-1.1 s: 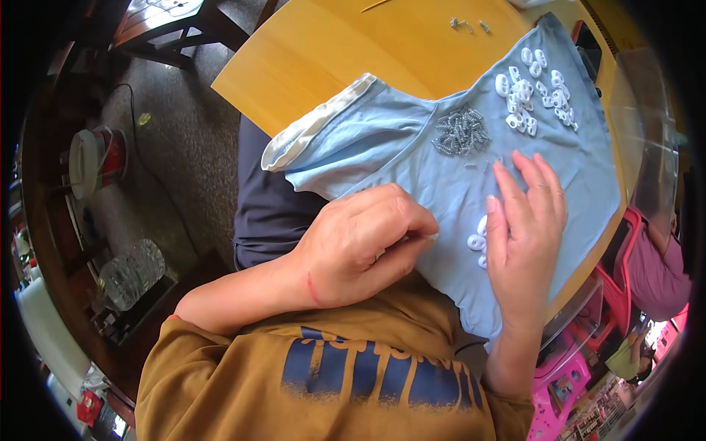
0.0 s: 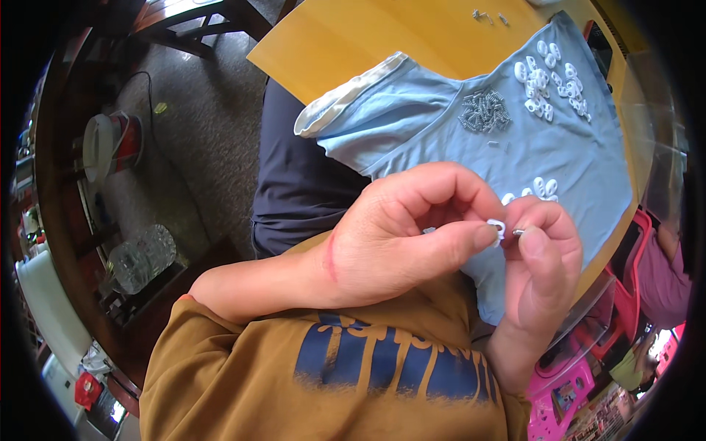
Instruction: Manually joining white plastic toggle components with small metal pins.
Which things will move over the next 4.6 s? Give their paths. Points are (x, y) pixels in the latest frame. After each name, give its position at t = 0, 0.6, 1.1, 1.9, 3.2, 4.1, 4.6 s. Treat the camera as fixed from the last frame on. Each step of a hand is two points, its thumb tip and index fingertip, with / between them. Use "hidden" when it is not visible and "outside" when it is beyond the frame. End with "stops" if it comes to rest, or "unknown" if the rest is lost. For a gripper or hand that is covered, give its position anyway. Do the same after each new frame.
white plastic toggle insert: (496, 230) (484, 228) (481, 225) (481, 230) (472, 230) (458, 232) (479, 247)
small metal spring pin: (518, 233) (495, 231) (492, 227) (486, 234) (481, 235) (471, 237) (488, 253)
left hand: (486, 236)/(492, 216) (473, 233)/(481, 212) (473, 230)/(477, 211) (461, 236)/(472, 219) (457, 243)/(465, 208) (445, 245)/(459, 217) (464, 255)/(481, 233)
right hand: (534, 234)/(525, 225) (507, 233)/(505, 227) (503, 231)/(502, 226) (493, 237)/(497, 230) (486, 243)/(490, 231) (526, 271)/(538, 260) (524, 267)/(537, 251)

